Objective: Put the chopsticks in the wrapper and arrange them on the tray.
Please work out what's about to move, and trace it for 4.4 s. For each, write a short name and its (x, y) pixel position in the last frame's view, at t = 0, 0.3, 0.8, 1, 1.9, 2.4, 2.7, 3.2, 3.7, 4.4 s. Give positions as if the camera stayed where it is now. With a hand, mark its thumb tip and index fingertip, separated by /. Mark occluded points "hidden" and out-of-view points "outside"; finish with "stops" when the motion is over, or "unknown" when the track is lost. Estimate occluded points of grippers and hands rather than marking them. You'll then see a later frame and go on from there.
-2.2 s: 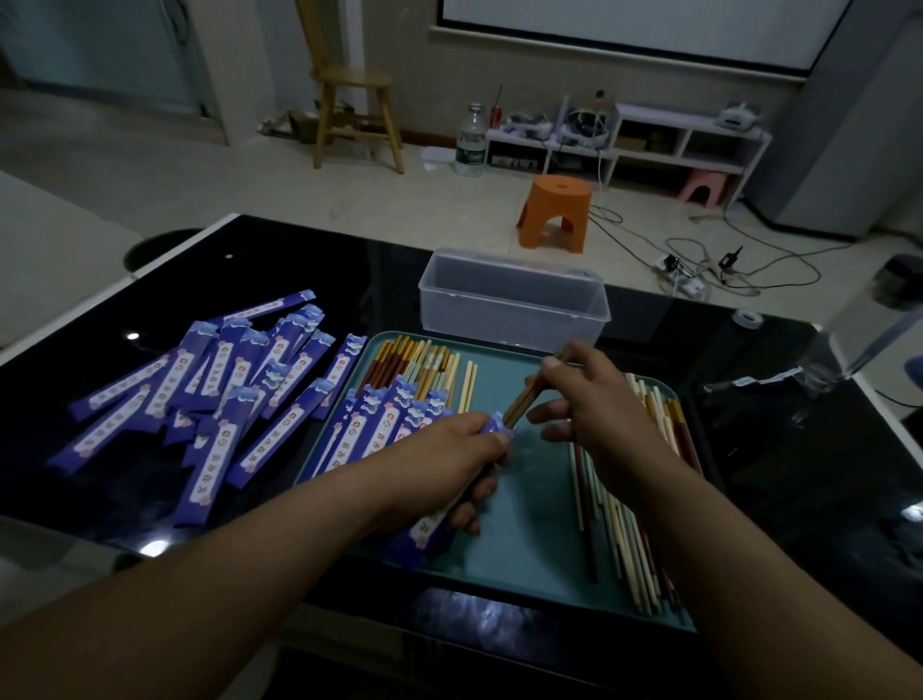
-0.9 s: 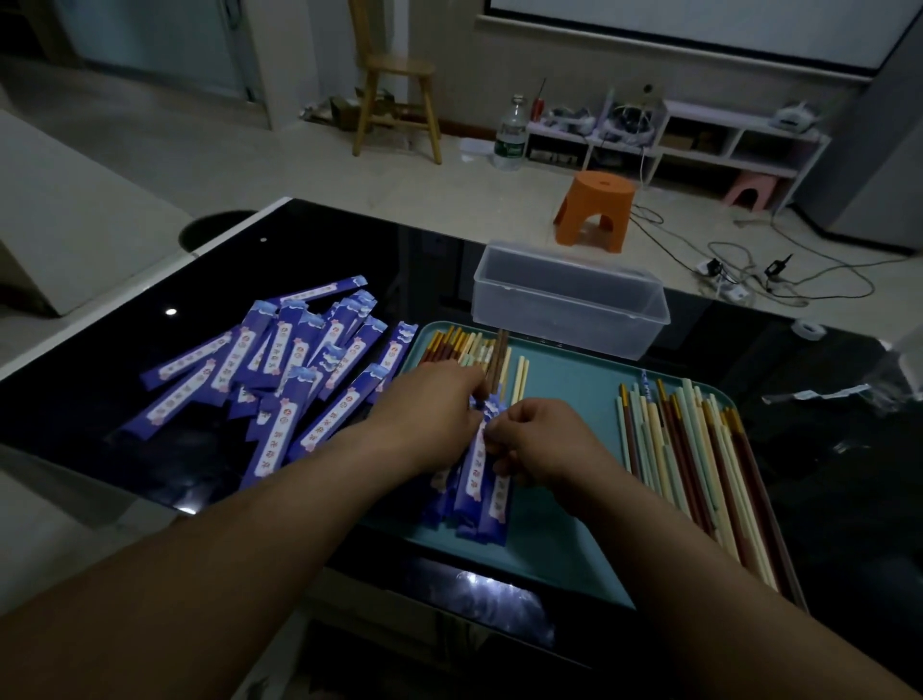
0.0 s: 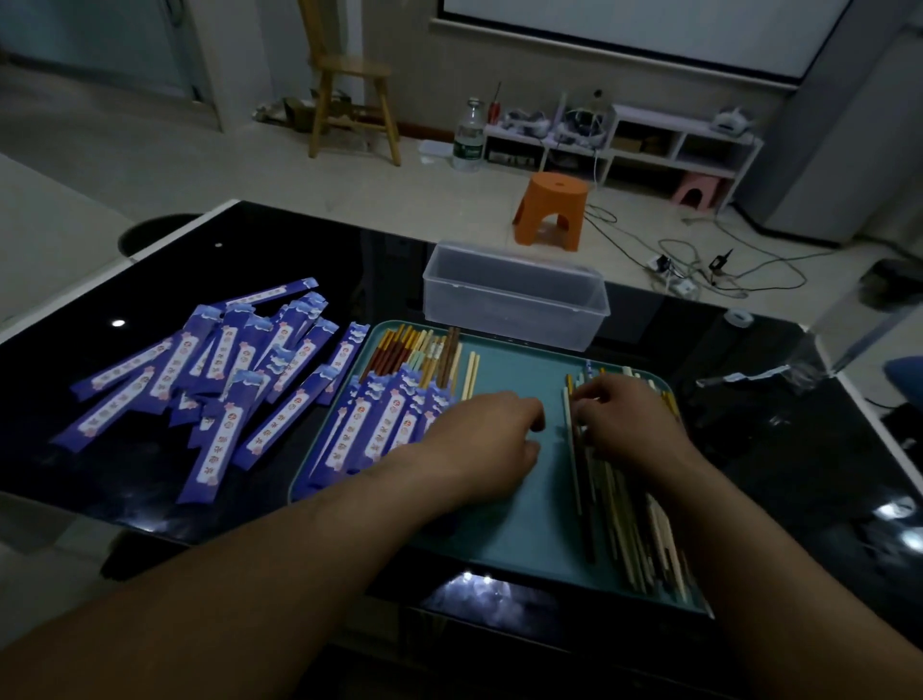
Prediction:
pale green chopstick pair: (571, 447) (571, 447) (572, 428) (568, 432) (568, 410) (586, 389) (554, 377) (546, 387) (469, 404) (454, 401)
dark red gold-tipped chopstick: (581, 483) (581, 483) (596, 463) (560, 464) stops
left hand: (537, 436)/(538, 419) (582, 449)/(560, 437) (566, 449)/(549, 444) (568, 450)/(539, 448) (571, 433)/(540, 447) (557, 424)/(557, 431) (530, 417)/(541, 422) (487, 386)/(485, 380) (368, 363)/(360, 362) (326, 401)/(309, 367)
right hand: (585, 409)/(569, 410) (601, 441)/(590, 440) (591, 444)/(596, 456) (593, 443)/(598, 451) (567, 422)/(574, 436) (567, 372)/(564, 390) (535, 372)/(536, 390) (524, 364)/(534, 398) (448, 370)/(465, 414) (435, 362)/(444, 401)

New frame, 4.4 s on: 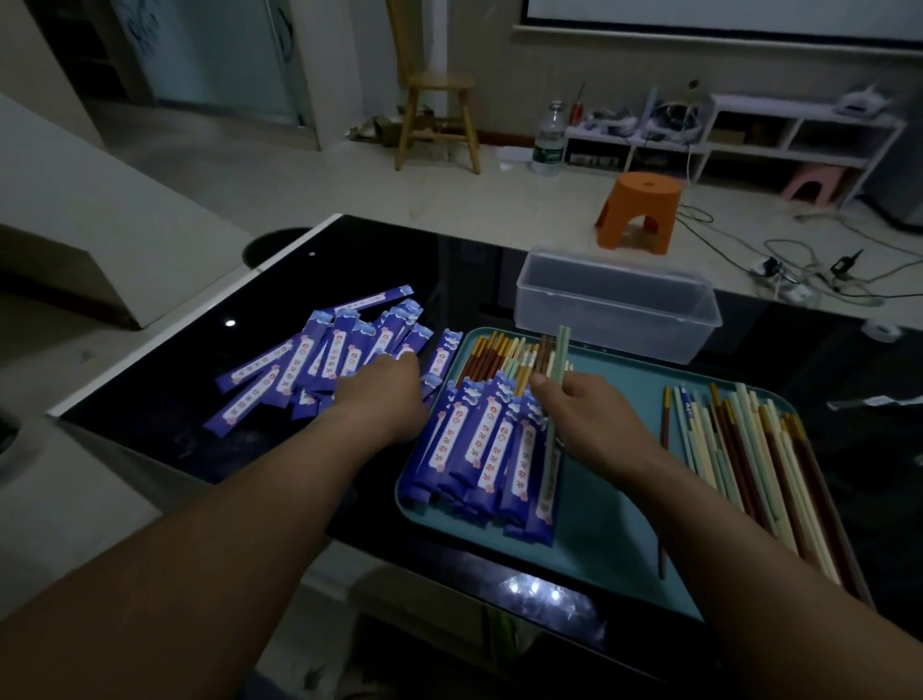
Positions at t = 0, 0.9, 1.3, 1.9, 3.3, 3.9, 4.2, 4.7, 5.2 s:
pale green chopstick pair: (554, 411) (651, 350) (624, 369) (580, 389) (528, 367) stops
dark red gold-tipped chopstick: (663, 455) (663, 455) (663, 455) (663, 455) (663, 455) (663, 455) (663, 455) (639, 473) (611, 457)
left hand: (424, 404)/(409, 371) (573, 389)/(571, 426) (579, 398)/(585, 424) (575, 408)/(578, 431) (503, 347)/(502, 348) (514, 364)/(524, 363) (529, 366)/(540, 370) (453, 362)/(462, 366) (424, 386)/(409, 369)
right hand: (535, 371)/(541, 410) (674, 310)/(644, 340) (638, 331)/(613, 365) (597, 361)/(568, 359) (531, 413)/(541, 432) (576, 402)/(576, 415) (648, 410)/(639, 425) (611, 428)/(617, 433) (602, 436)/(601, 419)

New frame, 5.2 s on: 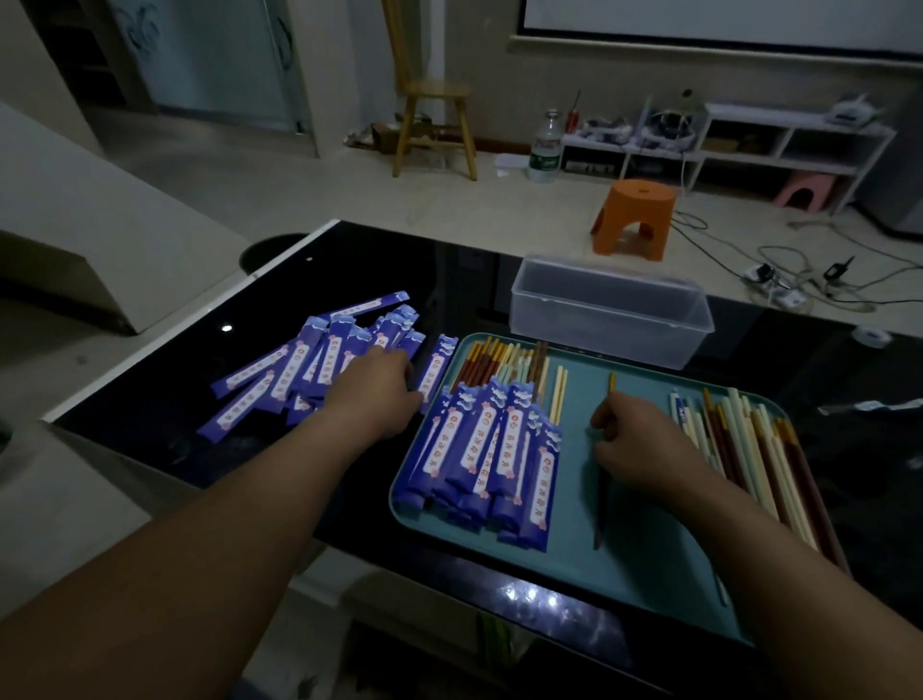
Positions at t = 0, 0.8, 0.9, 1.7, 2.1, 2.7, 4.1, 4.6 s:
pale green chopstick pair: hidden (668, 461) (657, 463) (640, 467) (664, 401) (674, 386) (594, 366) (629, 367)
blue paper chopstick wrapper: (436, 369) (436, 369) (436, 369) (436, 369) (436, 369) (436, 369) (437, 360) (488, 343)
left hand: (420, 391)/(405, 375) (502, 362)/(501, 366) (500, 362)/(500, 364) (540, 371)/(540, 382) (568, 378)/(566, 390) (594, 396)/(593, 400) (439, 381)/(414, 385) (488, 347)/(504, 367)
right hand: (597, 441)/(595, 424) (657, 448)/(672, 463) (646, 444)/(668, 462) (629, 461)/(646, 464) (651, 395)/(666, 401) (642, 393)/(644, 403) (587, 349)/(580, 392) (613, 345)/(605, 384)

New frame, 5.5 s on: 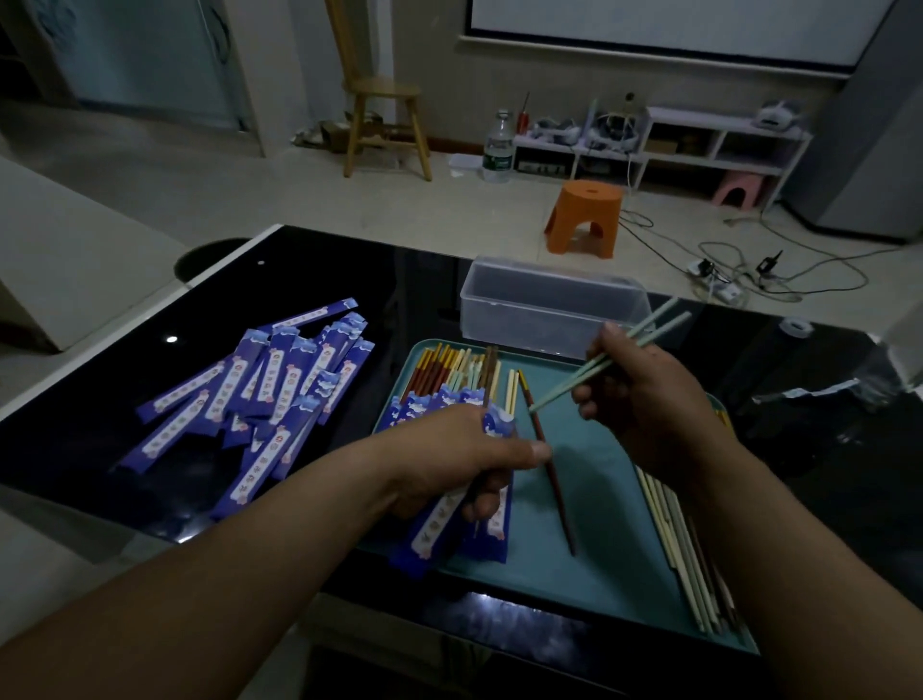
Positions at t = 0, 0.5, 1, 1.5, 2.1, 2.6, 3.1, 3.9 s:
dark red gold-tipped chopstick: (548, 462) (548, 462) (548, 462) (548, 462) (548, 462) (548, 462) (543, 460) (546, 490)
pale green chopstick pair: (606, 358) (584, 368) (555, 398) (513, 399) (517, 386) (435, 354) (460, 373) (460, 373)
blue paper chopstick wrapper: (451, 498) (457, 506) (457, 520) (460, 507) (475, 482) (426, 429) (435, 453) (437, 449)
blue paper chopstick wrapper: (265, 460) (265, 460) (265, 460) (265, 460) (265, 460) (265, 460) (265, 460) (248, 476)
left hand: (545, 452)/(508, 468) (556, 469)/(520, 482) (548, 437)/(533, 480) (530, 394)/(524, 445) (520, 371)/(542, 425) (436, 390)/(420, 418) (450, 410)/(422, 423) (301, 437)/(285, 404)
right hand: (600, 329)/(584, 357) (576, 336)/(558, 365) (597, 330)/(582, 317) (528, 366)/(490, 376) (523, 379)/(516, 405) (561, 400)/(554, 418) (536, 454)/(550, 450) (489, 403)/(510, 403)

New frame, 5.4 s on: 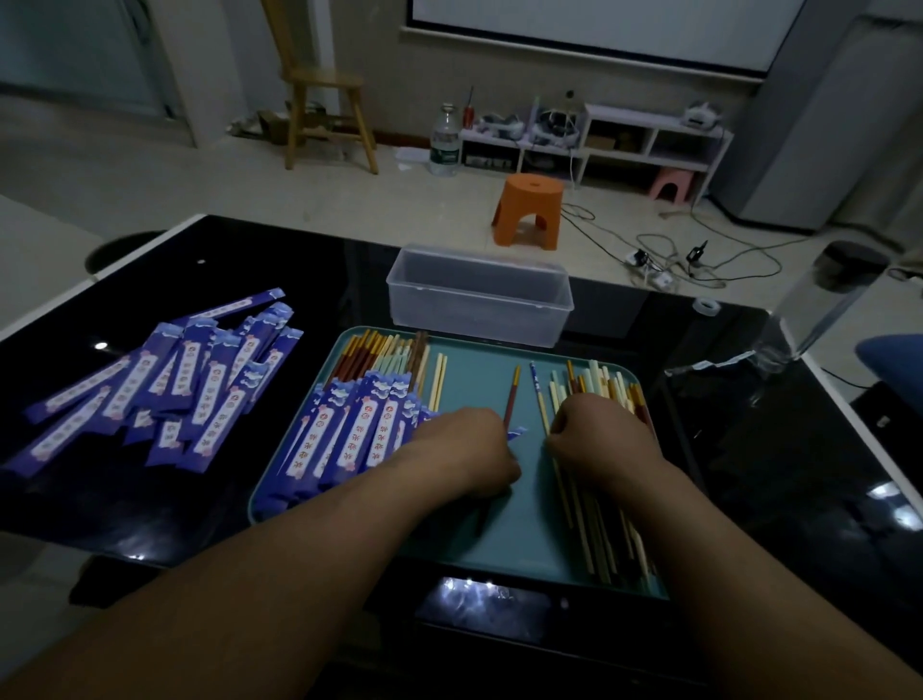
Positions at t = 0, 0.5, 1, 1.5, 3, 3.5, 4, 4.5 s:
light bamboo chopstick pair: hidden hidden hidden (565, 431) (575, 370) (555, 329) (546, 343) (633, 312)
blue paper chopstick wrapper: (512, 434) (499, 432) (498, 426) (493, 424) (511, 420) (461, 400) (461, 381) (459, 449)
left hand: (512, 461)/(491, 458) (518, 461)/(491, 459) (516, 455)/(489, 459) (511, 453)/(486, 461) (536, 435)/(539, 454) (493, 393)/(495, 413) (484, 371)/(491, 393) (501, 381)/(526, 428)
right hand: (558, 436)/(562, 447) (581, 430)/(586, 438) (563, 425)/(582, 442) (549, 442)/(565, 454) (552, 380)/(551, 392) (525, 342)/(526, 366) (512, 361)/(517, 378) (579, 318)/(570, 338)

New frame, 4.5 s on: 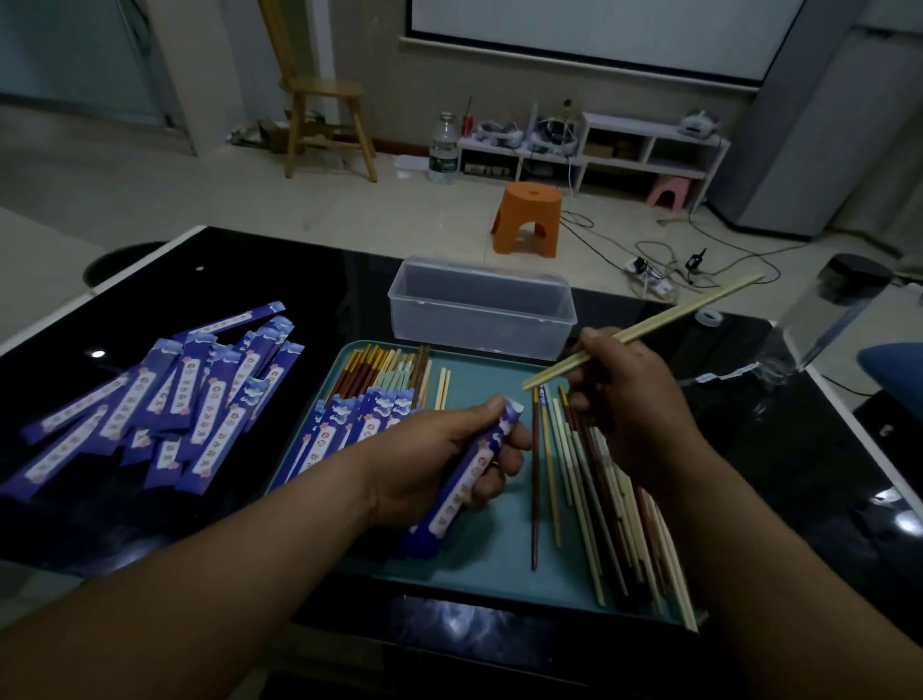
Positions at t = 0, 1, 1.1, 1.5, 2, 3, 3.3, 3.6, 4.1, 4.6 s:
light bamboo chopstick pair: (639, 331) (566, 377) (543, 389) (533, 401) (457, 360) (415, 392) stops
blue paper chopstick wrapper: (466, 479) (465, 498) (464, 494) (458, 503) (442, 472) (394, 459) stops
blue paper chopstick wrapper: (234, 320) (234, 320) (234, 320) (234, 320) (234, 320) (234, 320) (234, 320) (234, 320) (249, 307) hidden
left hand: (505, 400)/(530, 448) (519, 438)/(532, 469) (515, 429)/(530, 459) (511, 435)/(522, 466) (460, 399)/(477, 414) (328, 383)/(324, 375) (214, 358)/(149, 314) (240, 327)/(189, 295) (225, 324)/(226, 314) (161, 356)/(136, 377)
right hand: (583, 335)/(575, 356) (570, 347)/(557, 368) (536, 371)/(527, 394) (548, 369)/(553, 342) (479, 423)/(482, 442) (342, 417)/(336, 408) (225, 417)/(232, 396) (268, 415)/(276, 398) (251, 398)/(247, 390) (220, 382)/(222, 386)

